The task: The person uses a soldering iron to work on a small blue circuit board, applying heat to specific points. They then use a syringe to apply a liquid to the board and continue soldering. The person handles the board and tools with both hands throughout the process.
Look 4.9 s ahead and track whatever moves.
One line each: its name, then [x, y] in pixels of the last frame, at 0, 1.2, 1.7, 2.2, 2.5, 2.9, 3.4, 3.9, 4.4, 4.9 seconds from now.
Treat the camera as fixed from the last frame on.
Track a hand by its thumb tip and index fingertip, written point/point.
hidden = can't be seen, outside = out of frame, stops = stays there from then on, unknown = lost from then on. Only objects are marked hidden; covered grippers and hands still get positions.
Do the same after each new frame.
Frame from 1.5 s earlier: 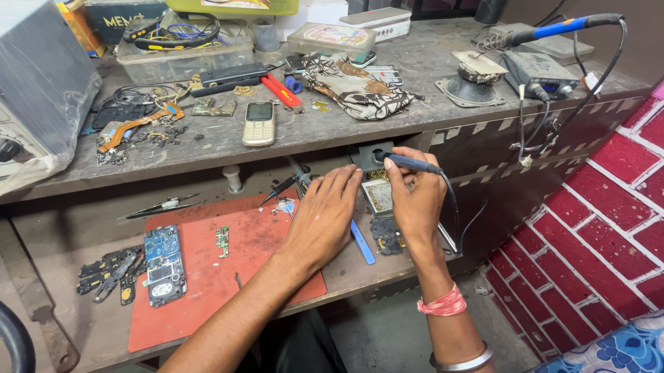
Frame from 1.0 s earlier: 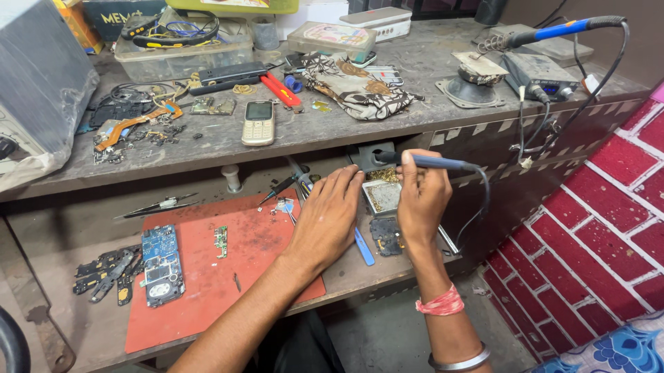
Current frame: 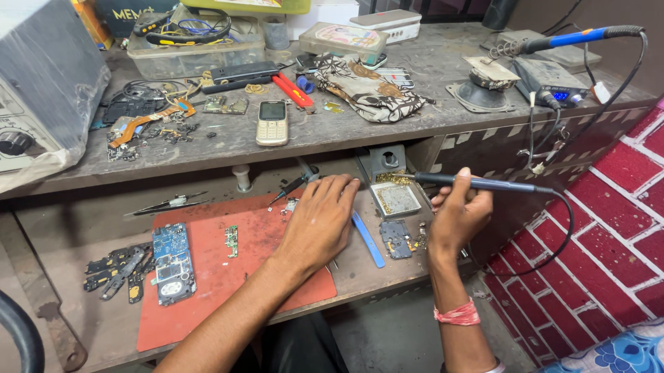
blue-gray soldering iron: [469, 182] [443, 177] [454, 183] [447, 183] [438, 178] [455, 185] [463, 193] [446, 179] [450, 181] [432, 177]
left hand: [345, 212]/[355, 180] [349, 218]/[353, 189] [351, 220]/[353, 190] [351, 220]/[353, 191] [352, 221]/[353, 191] [350, 220]/[351, 189] [351, 221]/[351, 189] [344, 234]/[369, 208] [349, 233]/[370, 208] [349, 233]/[368, 203]
right hand: [468, 168]/[455, 181] [428, 167]/[430, 174] [444, 174]/[446, 179] [436, 173]/[442, 179] [425, 170]/[432, 178] [448, 175]/[460, 177] [462, 188]/[474, 180] [433, 170]/[451, 174] [439, 170]/[455, 175] [410, 174]/[429, 169]

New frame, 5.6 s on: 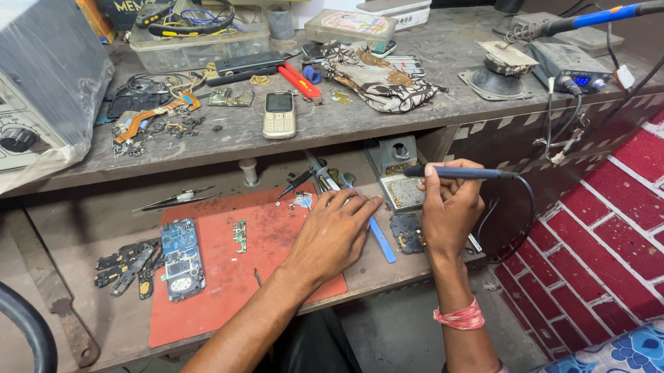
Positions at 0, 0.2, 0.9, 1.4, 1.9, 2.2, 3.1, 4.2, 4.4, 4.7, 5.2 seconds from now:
blue-gray soldering iron: [447, 172] [443, 171] [451, 173] [473, 178] [477, 181] [461, 176] [476, 184] [475, 183] [447, 174] [439, 176] [464, 181]
right hand: [430, 168]/[443, 167] [428, 167]/[437, 165] [435, 164]/[444, 167] [457, 165]/[469, 170] [465, 167]/[477, 172] [447, 168]/[459, 171] [467, 173]/[476, 176] [463, 169]/[474, 174] [432, 166]/[443, 167] [422, 169]/[430, 170] [454, 169]/[464, 177]

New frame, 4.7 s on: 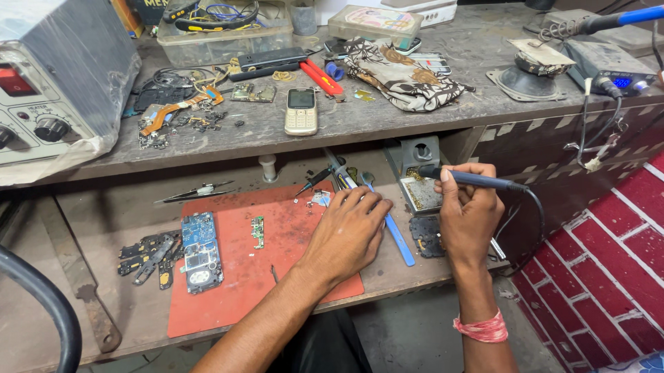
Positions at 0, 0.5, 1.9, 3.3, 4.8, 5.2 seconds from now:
blue-gray soldering iron: [463, 178] [490, 184] [493, 196] [386, 217] [379, 216] [376, 215]
blue phone circuit board with screen: [201, 252] [201, 252] [201, 252] [201, 252] [206, 261] [227, 249]
left hand: [379, 228]/[387, 203] [383, 227]/[389, 204] [380, 245]/[385, 218] [263, 217]/[261, 206] [204, 235]/[198, 202] [234, 218]/[238, 211]
right hand: [445, 170]/[453, 171] [479, 172]/[489, 180] [480, 182]/[490, 192] [371, 203]/[384, 204] [367, 200]/[377, 207] [364, 201]/[374, 204]

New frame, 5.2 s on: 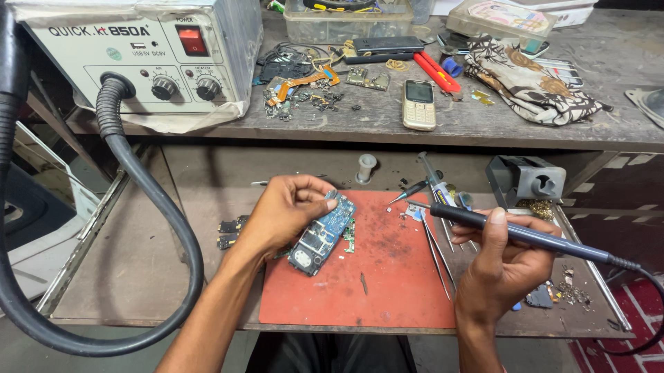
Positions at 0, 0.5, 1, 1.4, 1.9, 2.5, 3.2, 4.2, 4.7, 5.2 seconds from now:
blue-gray soldering iron: [510, 229] [511, 230] [508, 231] [506, 231] [506, 232] [506, 232] [506, 232] [470, 228] [441, 222] [458, 215]
blue phone circuit board with screen: [322, 233] [331, 201] [343, 202] [344, 202] [328, 212] [332, 208] [309, 220] [347, 219] [358, 218] [380, 226]
left hand: [336, 203]/[338, 196] [332, 174]/[332, 163] [332, 171]/[326, 166] [331, 170]/[330, 169] [303, 177]/[315, 175] [296, 177]/[307, 177] [256, 198]/[285, 199] [300, 190]/[315, 191] [302, 194]/[319, 191] [359, 202]/[366, 192]
right hand: [498, 211]/[509, 216] [496, 211]/[507, 217] [495, 213]/[506, 218] [496, 212]/[506, 219] [494, 214]/[504, 220] [495, 213]/[504, 221] [494, 214]/[504, 220] [463, 211]/[456, 211] [421, 218]/[427, 204] [431, 217]/[449, 200]

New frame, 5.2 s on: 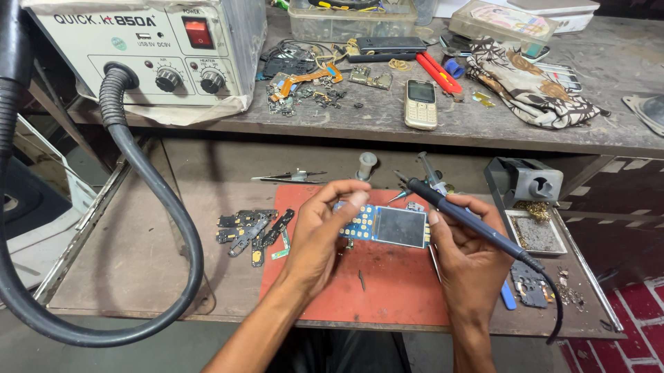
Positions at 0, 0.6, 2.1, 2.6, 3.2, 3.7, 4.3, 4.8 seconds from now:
blue-gray soldering iron: [460, 214] [459, 214] [459, 215] [458, 214] [454, 213] [447, 205] stops
left hand: [362, 199]/[369, 189] [395, 252]/[401, 204] [365, 235]/[377, 195] [371, 244]/[381, 197] [369, 242]/[377, 197] [368, 237]/[372, 192] [366, 238]/[372, 198] [364, 236]/[368, 193]
right hand: [433, 216]/[452, 199] [434, 215]/[450, 200] [437, 216]/[452, 202] [436, 216]/[453, 202] [429, 222]/[448, 198] [420, 229]/[443, 193] stops

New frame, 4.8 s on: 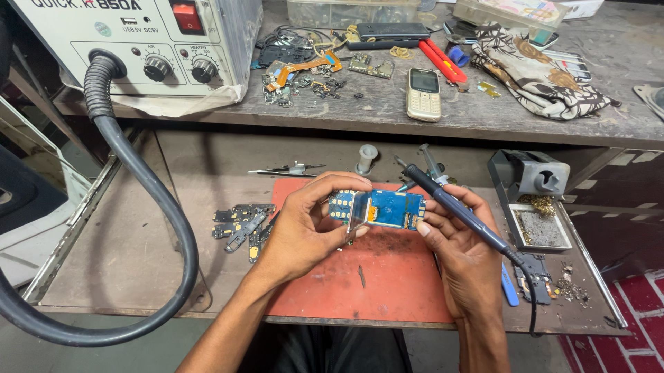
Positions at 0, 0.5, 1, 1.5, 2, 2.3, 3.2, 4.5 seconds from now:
blue-gray soldering iron: [452, 204] [454, 204] [458, 205] [460, 206] [461, 204] [483, 214] [509, 250] [491, 243]
blue phone circuit board with screen: [377, 208] [376, 208] [379, 217] [378, 231] [380, 236] [378, 222] [374, 218] [373, 219]
left hand: [366, 233]/[370, 189] [366, 232]/[370, 188] [372, 249]/[365, 198] [369, 280]/[382, 195] [385, 206]/[405, 228] [376, 194]/[396, 212] [371, 205]/[389, 189] [369, 206]/[383, 188]
right hand: [420, 229]/[446, 190] [422, 229]/[447, 189] [428, 225]/[452, 191] [430, 228]/[453, 191] [433, 227]/[455, 189] [469, 215]/[483, 204] [497, 226]/[483, 220] [457, 224]/[460, 214]

